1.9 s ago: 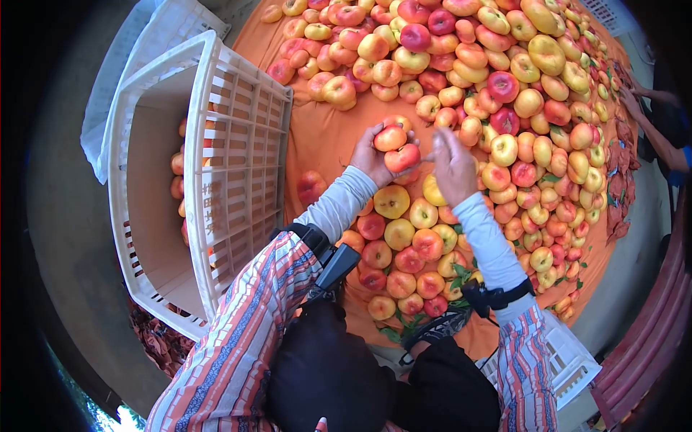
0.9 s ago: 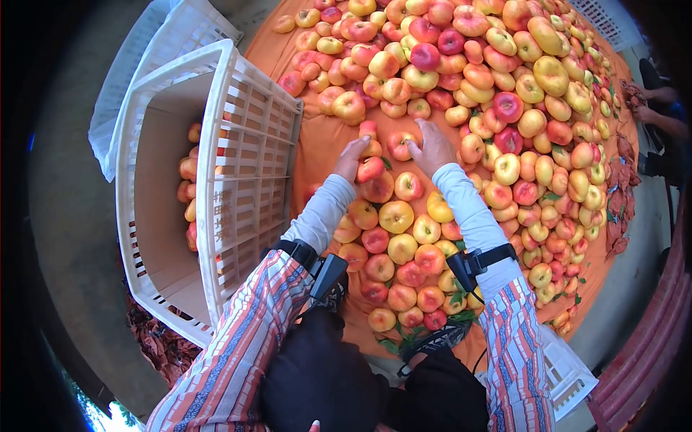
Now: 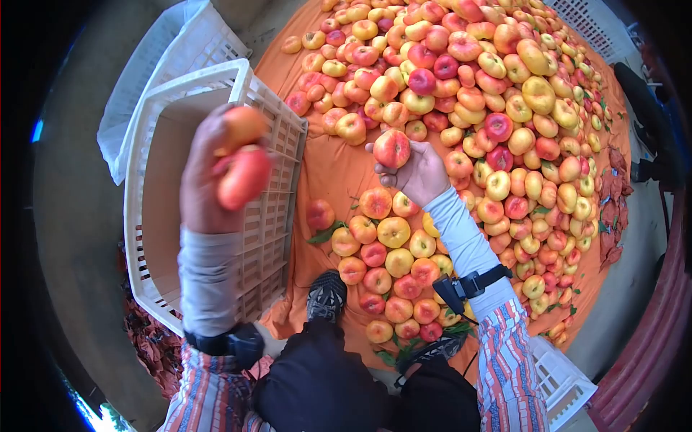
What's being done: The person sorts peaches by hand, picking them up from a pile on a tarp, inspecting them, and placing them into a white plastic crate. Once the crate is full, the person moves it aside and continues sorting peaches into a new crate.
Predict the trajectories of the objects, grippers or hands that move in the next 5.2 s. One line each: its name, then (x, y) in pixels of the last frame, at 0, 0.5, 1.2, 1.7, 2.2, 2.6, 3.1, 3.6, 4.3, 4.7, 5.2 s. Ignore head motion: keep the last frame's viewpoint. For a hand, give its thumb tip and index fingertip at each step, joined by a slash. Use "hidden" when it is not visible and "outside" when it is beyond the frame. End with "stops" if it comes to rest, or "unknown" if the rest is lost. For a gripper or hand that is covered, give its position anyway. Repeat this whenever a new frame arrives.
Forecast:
orange-red peach: (242, 126) (198, 193) hidden hidden hidden hidden hidden hidden hidden hidden hidden
red peach: (244, 176) (146, 148) (112, 138) hidden hidden hidden hidden hidden hidden hidden hidden
pink-orange peach: (391, 148) (387, 163) (397, 171) (397, 171) (397, 171) (397, 171) (397, 171) (399, 170) (449, 192) (485, 272) (576, 367)
large yellow peach: (431, 224) (431, 224) (431, 224) (431, 224) (450, 229) (463, 226) (478, 248) (498, 269) (507, 292) (524, 371) outside
left hand: (222, 125)/(242, 112) (212, 181)/(198, 152) (108, 127)/(109, 131) (114, 103)/(117, 107) (395, 105)/(403, 102) (423, 219)/(439, 194) (450, 211)/(456, 228) (408, 181)/(404, 163) (449, 199)/(452, 184) (480, 289)/(504, 262) (294, 362)/(301, 318)
right hand: (413, 137)/(385, 135) (420, 171)/(392, 163) (412, 232)/(395, 228) (427, 246)/(426, 240) (450, 216)/(460, 224) (457, 221)/(453, 216) (478, 232)/(467, 221) (476, 256)/(472, 243) (488, 254)/(476, 252) (499, 300)/(497, 267) (576, 380)/(567, 366)

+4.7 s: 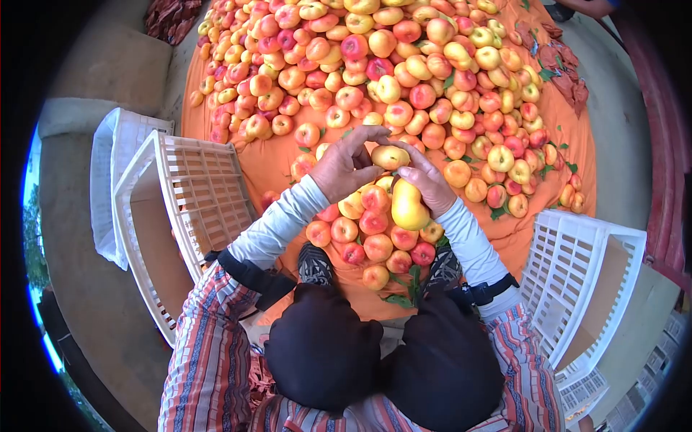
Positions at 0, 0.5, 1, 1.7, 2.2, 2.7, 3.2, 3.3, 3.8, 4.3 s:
pink-orange peach: (390, 158) (580, 204) hidden hidden hidden hidden hidden hidden hidden hidden
large yellow peach: (410, 205) (570, 257) (586, 300) hidden hidden hidden hidden hidden hidden hidden
small yellow-red peach: (373, 121) (373, 121) (373, 121) (371, 119) (359, 133) (370, 141) (362, 118) (358, 120) (377, 122) (393, 131)
yellow-pink peach: hidden hidden hidden (348, 98) (348, 98) (348, 98) (343, 96) (338, 99) (352, 91) (371, 97)
small yellow-orange peach: hidden hidden hidden hidden hidden hidden hidden hidden (347, 110) (363, 116)
left hand: (379, 171)/(386, 135) (197, 271)/(198, 241) (288, 250)/(293, 241) (377, 123)/(361, 117) (354, 146)/(353, 122) (318, 137)/(318, 121) (325, 103)/(311, 95) (324, 107)/(310, 97) (341, 138)/(337, 117) (322, 115)/(339, 113)
right hand: (404, 170)/(390, 145) (589, 218)/(564, 206) (596, 280)/(589, 279) (598, 228)/(594, 219) (383, 135)/(372, 141) (366, 116)/(364, 125) (344, 96)/(366, 96) (338, 101)/(359, 95) (370, 93)/(356, 99) (390, 99)/(366, 105)

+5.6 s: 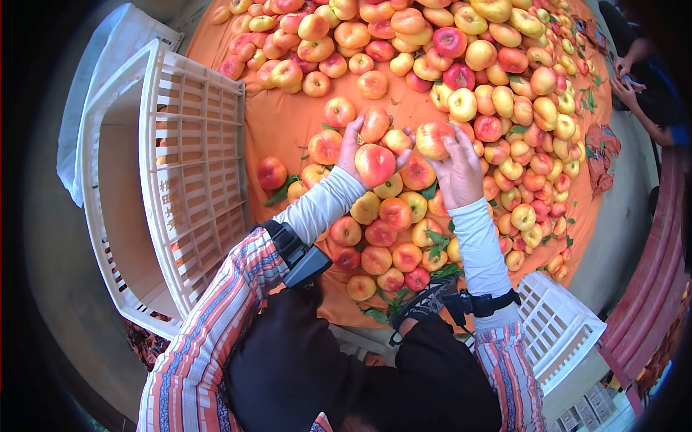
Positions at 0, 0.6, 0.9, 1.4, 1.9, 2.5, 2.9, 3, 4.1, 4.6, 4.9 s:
small yellow-red peach: (374, 164) (359, 162) (146, 211) (119, 236) (118, 207) hidden hidden hidden hidden hidden hidden
yellow-pink peach: (435, 140) (405, 152) (96, 181) hidden hidden hidden hidden hidden hidden hidden hidden
orange-red peach: (374, 125) (335, 119) (91, 195) hidden hidden hidden hidden hidden hidden hidden hidden
small yellow-orange peach: (397, 143) (373, 133) (114, 168) (119, 206) hidden hidden hidden hidden hidden hidden hidden
small orange peach: hidden hidden hidden hidden (273, 58) (273, 58) (279, 64) (276, 65) hidden (207, 68) (193, 127)
red peach: hidden hidden hidden hidden hidden hidden hidden hidden (322, 93) (288, 84) (294, 90)
orange peach: (372, 84) (372, 84) (372, 84) (372, 84) (372, 84) (355, 71) (354, 89) (366, 88) hidden (362, 100) (292, 92)
yellow-red peach: hidden hidden hidden hidden hidden hidden hidden hidden (351, 86) (347, 61) (325, 82)
left hand: (359, 113)/(390, 117) (308, 111)/(356, 102) (87, 206)/(102, 156) (99, 255)/(111, 224) (276, 94)/(274, 85) (289, 118)/(283, 109) (310, 100)/(308, 85) (309, 97)/(305, 88) (324, 95)/(317, 87) (273, 89)/(313, 73) (270, 98)/(317, 82)
right hand: (449, 139)/(448, 123) (403, 171)/(426, 128) (140, 270)/(76, 203) (246, 208)/(248, 167) (371, 93)/(384, 78) (350, 81)/(355, 58) (347, 90)/(353, 78) (351, 87)/(357, 80) (346, 90)/(353, 80) (353, 50)/(345, 51) (313, 89)/(338, 68)

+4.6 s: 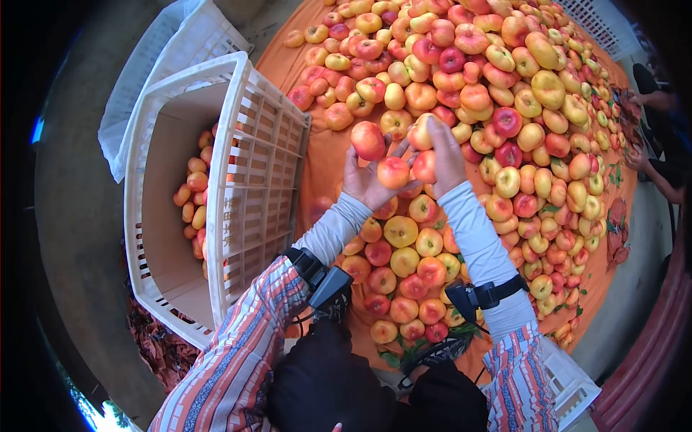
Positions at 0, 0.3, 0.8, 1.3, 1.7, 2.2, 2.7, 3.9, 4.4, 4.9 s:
small orange peach: (394, 173) (366, 215) (180, 246) hidden hidden hidden hidden hidden hidden hidden
red peach: (368, 140) (372, 148) (167, 170) hidden hidden hidden hidden hidden hidden hidden
orange peach: (426, 166) (380, 158) (192, 146) hidden hidden hidden hidden hidden hidden hidden
yellow-red peach: (424, 132) (402, 148) (238, 170) hidden hidden hidden hidden hidden hidden hidden
pale yellow peach: hidden hidden (394, 96) (394, 96) (394, 96) (390, 135) (398, 139) hidden hidden (388, 140)
handful of orange-red peaches: hidden hidden hidden hidden hidden hidden hidden (361, 119) (321, 97) hidden
left hand: (354, 142)/(392, 135) (350, 149)/(393, 145) (155, 189)/(223, 133) (170, 210)/(209, 169) (375, 110)/(368, 80) (379, 152)/(381, 132) (341, 108)/(330, 87) (356, 102)/(361, 105) (267, 89)/(304, 73) (132, 174)/(153, 131)
right hand: (432, 124)/(423, 120) (392, 153)/(413, 135) (425, 136)/(420, 137) (368, 177)/(377, 156) (398, 110)/(407, 97) (398, 145)/(392, 128) (400, 142)/(402, 127) (378, 124)/(382, 105) (341, 81)/(353, 68) (131, 170)/(155, 119)

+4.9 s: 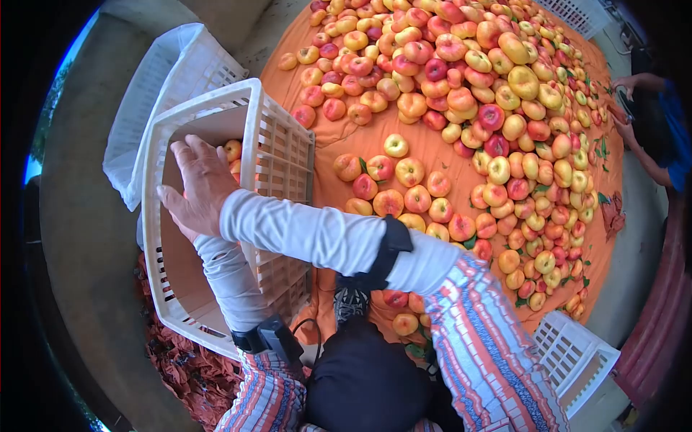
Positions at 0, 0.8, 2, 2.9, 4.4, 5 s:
pale yellow peach: (396, 146) hidden (400, 220) (401, 242) hidden hidden
yellow-orange peach: hidden (437, 182) (443, 203) (443, 206) hidden hidden
orange peach: hidden (405, 154) (392, 201) (414, 209) hidden hidden
yellow-orange peach: hidden hidden hidden (497, 203) (497, 203) (477, 198)
left hand: (164, 194)/(180, 155) (410, 152)/(402, 137) (399, 196)/(408, 207) (402, 210)/(417, 211) (227, 210)/(216, 187) (492, 193)/(483, 188)
right hand: (170, 188)/(188, 142) (436, 193)/(445, 169) (433, 217)/(438, 195) (418, 220)/(435, 196) (496, 214)/(508, 205) (485, 212)/(498, 196)

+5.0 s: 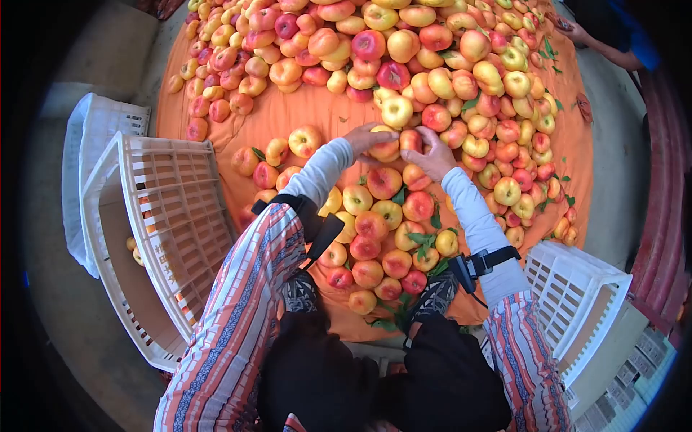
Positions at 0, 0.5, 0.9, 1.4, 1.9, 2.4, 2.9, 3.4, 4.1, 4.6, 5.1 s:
red-yellow peach: (411, 143) (344, 178) (340, 198) (333, 232) (114, 299) hidden hidden hidden hidden hidden hidden
yellow-orange peach: (383, 143) (360, 172) (361, 194) (362, 227) (111, 268) hidden hidden hidden hidden hidden hidden
pink-orange peach: hidden (392, 160) (363, 176) (347, 195) (86, 276) hidden hidden hidden hidden hidden hidden
yellow-orange peach: hidden hidden (379, 150) (379, 150) (376, 151) (442, 178) (317, 222) (135, 253) hidden hidden hidden
red flat peach: hidden hidden hidden hidden hidden hidden (411, 140) (400, 157) (372, 183) (369, 172) (354, 180)
dark red peach: hidden (432, 122) (432, 122) (432, 122) (432, 122) (432, 122) (432, 122) (432, 122) (432, 122) (432, 122) (414, 137)
left hand: (397, 130)/(393, 129) (349, 151)/(366, 153) (343, 161)/(363, 170) (339, 197)/(359, 198) (93, 282)/(84, 258) (125, 251)/(122, 235) (311, 195)/(328, 204) (113, 246)/(132, 222) (377, 189)/(381, 183) (375, 182)/(363, 159) (351, 172)/(357, 170)
right hand: (401, 155)/(418, 131) (402, 164)/(392, 145) (369, 182)/(368, 156) (376, 179)/(367, 161) (376, 164)/(385, 137) (453, 167)/(441, 163) (401, 155)/(414, 132) (419, 139)/(386, 144) (402, 166)/(396, 155) (440, 125)/(450, 118) (409, 142)/(422, 129)

